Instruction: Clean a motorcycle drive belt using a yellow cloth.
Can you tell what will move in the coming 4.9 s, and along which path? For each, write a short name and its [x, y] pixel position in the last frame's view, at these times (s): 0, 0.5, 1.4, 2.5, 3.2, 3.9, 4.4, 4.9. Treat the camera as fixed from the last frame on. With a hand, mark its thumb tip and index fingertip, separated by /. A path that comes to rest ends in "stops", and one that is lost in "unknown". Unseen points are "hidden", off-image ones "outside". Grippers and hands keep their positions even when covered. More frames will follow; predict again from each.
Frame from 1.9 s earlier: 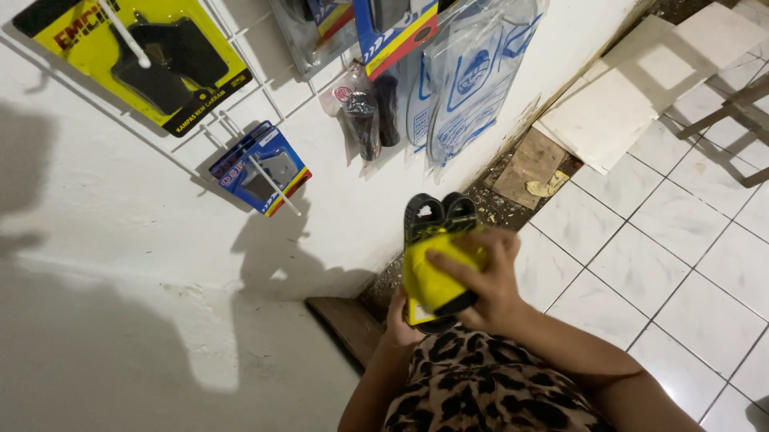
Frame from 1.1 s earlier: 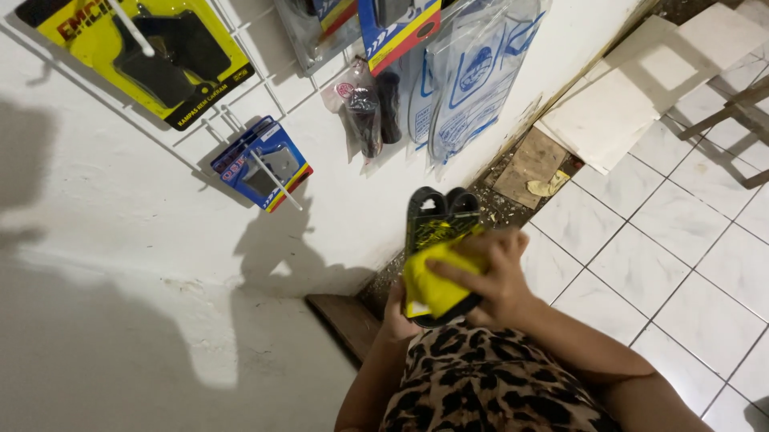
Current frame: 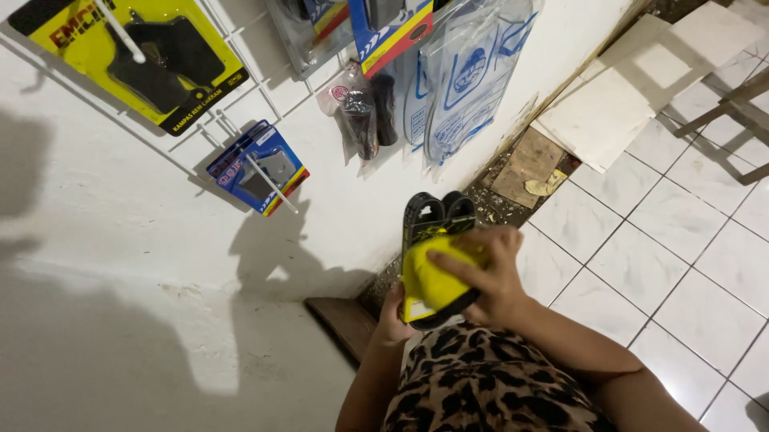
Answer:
black drive belt in yellow sleeve: [437, 260] [436, 255] [437, 254] [431, 254] [429, 256] [412, 253] [406, 240] [400, 247]
yellow cloth with black trim: [442, 274] [436, 292] [430, 312] [430, 300] [452, 252] [442, 312] [446, 300] [452, 303]
left hand: [396, 283]/[420, 284] [406, 306]/[418, 279] [407, 284]/[426, 271] [395, 281]/[427, 271] [388, 275]/[415, 265] [376, 271]/[402, 261] [376, 273]/[398, 257] [368, 274]/[393, 261]
right hand: [456, 310]/[428, 256] [455, 322]/[421, 272] [456, 338]/[411, 295] [458, 326]/[418, 284] [455, 282]/[438, 231] [461, 331]/[420, 298] [458, 325]/[425, 289] [457, 316]/[444, 295]

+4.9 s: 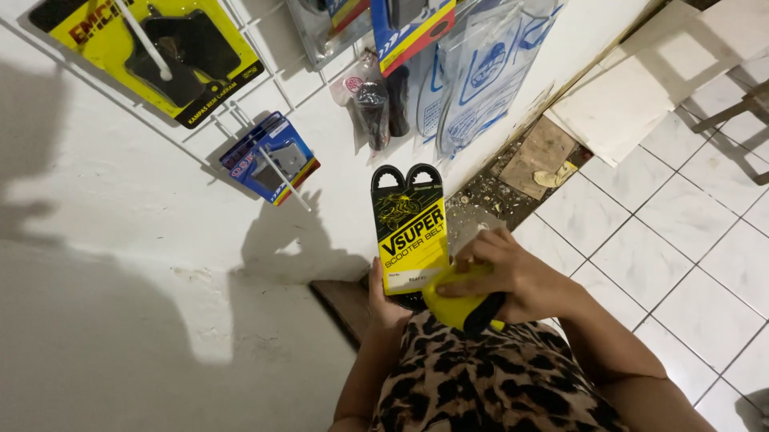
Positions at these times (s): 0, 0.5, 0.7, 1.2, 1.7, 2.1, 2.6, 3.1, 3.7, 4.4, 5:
black drive belt in yellow sleeve: [411, 238] [416, 241] [430, 246] [431, 243] [433, 243] [437, 243] [444, 245] [444, 241] [444, 235] stops
yellow cloth with black trim: [463, 299] [463, 303] [470, 248] [470, 239] [455, 259] [440, 307] [440, 311] [435, 313] [434, 291] [447, 241] [434, 297]
left hand: [377, 263]/[402, 252] [383, 273]/[409, 255] [411, 288]/[410, 266] [401, 274]/[424, 253] [393, 270]/[417, 261] [392, 266]/[424, 261] [401, 266]/[434, 258] [403, 268]/[432, 260] [409, 275]/[428, 258] [417, 282]/[410, 261] [404, 251]/[434, 252]
right hand: [467, 313]/[455, 290] [467, 324]/[438, 287] [475, 268]/[460, 229] [477, 257]/[461, 220] [461, 280]/[441, 245] [467, 333]/[421, 287] [467, 340]/[422, 296] [463, 340]/[414, 297] [469, 325]/[418, 278] [452, 279]/[430, 227] [467, 323]/[419, 280]

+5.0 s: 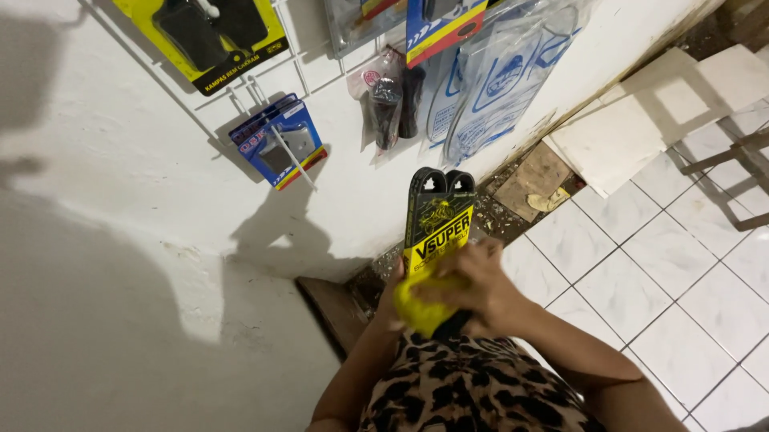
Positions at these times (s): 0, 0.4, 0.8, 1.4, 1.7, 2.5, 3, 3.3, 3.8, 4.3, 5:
black drive belt in yellow sleeve: [439, 240] [446, 248] [447, 250] [444, 252] [440, 252] [433, 248] [420, 236] [437, 244] [420, 244] [419, 248] [433, 262]
yellow cloth with black trim: [431, 301] [450, 265] [473, 237] [451, 257] [438, 285] [447, 287] [444, 290] [490, 233] [460, 315] [449, 326] [476, 256]
left hand: [401, 254]/[430, 257] [410, 271]/[433, 259] [413, 275]/[438, 261] [406, 277]/[431, 266] [400, 275]/[429, 262] [397, 264]/[432, 262] [377, 258]/[413, 256] [388, 263]/[419, 259] [404, 261]/[418, 256] [397, 264]/[417, 261] [407, 265]/[431, 278]
right hand: [463, 329]/[417, 283] [465, 301]/[441, 247] [478, 272]/[470, 208] [467, 291]/[445, 235] [458, 317]/[425, 264] [464, 312]/[439, 258] [465, 312]/[435, 266] [493, 258]/[485, 211] [483, 324]/[444, 292] [476, 339]/[431, 300] [472, 279]/[463, 241]

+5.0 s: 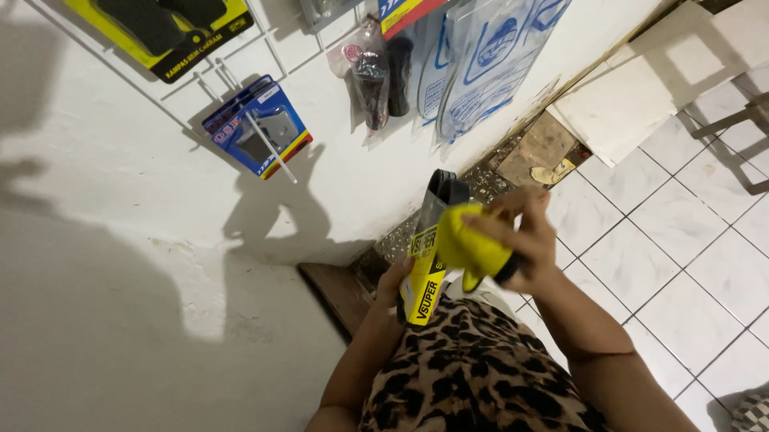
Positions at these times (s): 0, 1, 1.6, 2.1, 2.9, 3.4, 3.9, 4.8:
black drive belt in yellow sleeve: [433, 248] [426, 245] [432, 251] [426, 253] [427, 248] [429, 230] stops
yellow cloth with black trim: [473, 242] [449, 294] [479, 252] [462, 282] [475, 222] [464, 194] [447, 188] [448, 185]
left hand: [406, 252]/[432, 264] [407, 249]/[434, 259] [402, 258]/[426, 250] [402, 264]/[416, 260] [406, 258]/[424, 248] [415, 241]/[419, 205] [399, 255]/[427, 219] [399, 257]/[414, 228]
right hand: [469, 266]/[459, 227] [478, 320]/[433, 276] [482, 279]/[464, 239] [488, 312]/[444, 264] [474, 237]/[469, 195] [458, 207]/[460, 174] [445, 199]/[446, 160] [454, 201]/[449, 166]

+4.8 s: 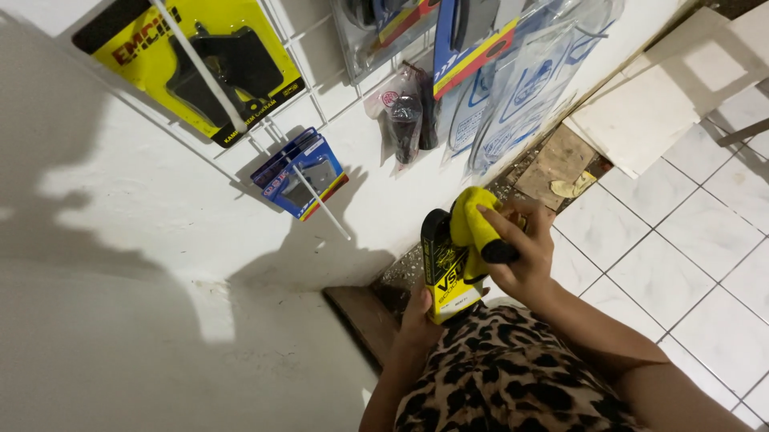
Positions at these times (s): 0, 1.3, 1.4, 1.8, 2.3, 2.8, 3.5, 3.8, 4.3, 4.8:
black drive belt in yellow sleeve: [452, 264] [452, 256] [454, 258] [452, 259] [455, 267] [447, 266] [441, 258] [439, 257] [432, 254] [433, 256]
yellow cloth with black trim: [479, 227] [456, 300] [479, 259] [494, 250] [515, 238] [500, 266] [471, 293] [474, 315] [462, 330] [470, 319]
left hand: [428, 292]/[441, 262] [428, 282]/[447, 272] [416, 280]/[439, 274] [411, 279]/[434, 273] [412, 283]/[438, 278] [404, 287]/[428, 277] [404, 280]/[430, 273] [405, 281]/[430, 276] [401, 278]/[427, 270] [398, 281]/[415, 273]
right hand: [486, 243]/[481, 208] [481, 327]/[448, 276] [495, 299]/[475, 246] [506, 290]/[489, 235] [523, 274]/[513, 217] [509, 299]/[492, 248] [499, 323]/[457, 276] [498, 336]/[454, 287] [487, 352]/[442, 310] [483, 336]/[453, 302]

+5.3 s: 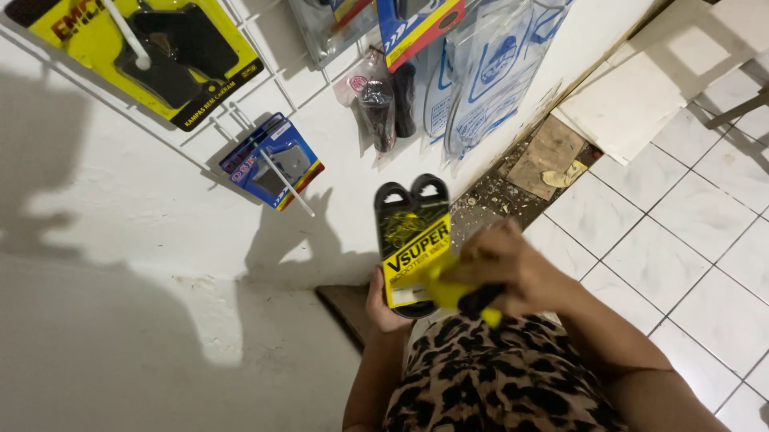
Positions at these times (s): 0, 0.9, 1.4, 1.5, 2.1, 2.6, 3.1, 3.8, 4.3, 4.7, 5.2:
black drive belt in yellow sleeve: [415, 246] [419, 247] [425, 250] [428, 252] [435, 252] [443, 256] [444, 255] [439, 255] [439, 253] [443, 253] [446, 256]
yellow cloth with black trim: [458, 289] [449, 317] [443, 316] [443, 294] [447, 256] [443, 269] [446, 259] [438, 264] [442, 252] [444, 241] [451, 234]
left hand: [376, 269]/[401, 259] [383, 268]/[407, 263] [390, 270]/[414, 264] [395, 272]/[417, 263] [406, 271]/[424, 260] [404, 274]/[428, 266] [406, 272]/[426, 257] [403, 268]/[428, 259] [405, 275]/[427, 260] [408, 279]/[424, 254] [414, 282]/[433, 257]
right hand: [469, 309]/[443, 275] [454, 334]/[428, 302] [454, 326]/[435, 305] [455, 312]/[447, 290] [465, 288]/[457, 257] [461, 300]/[432, 257] [465, 295]/[435, 247] [456, 299]/[430, 254] [457, 287]/[437, 241] [456, 278]/[433, 231] [458, 279]/[440, 222]

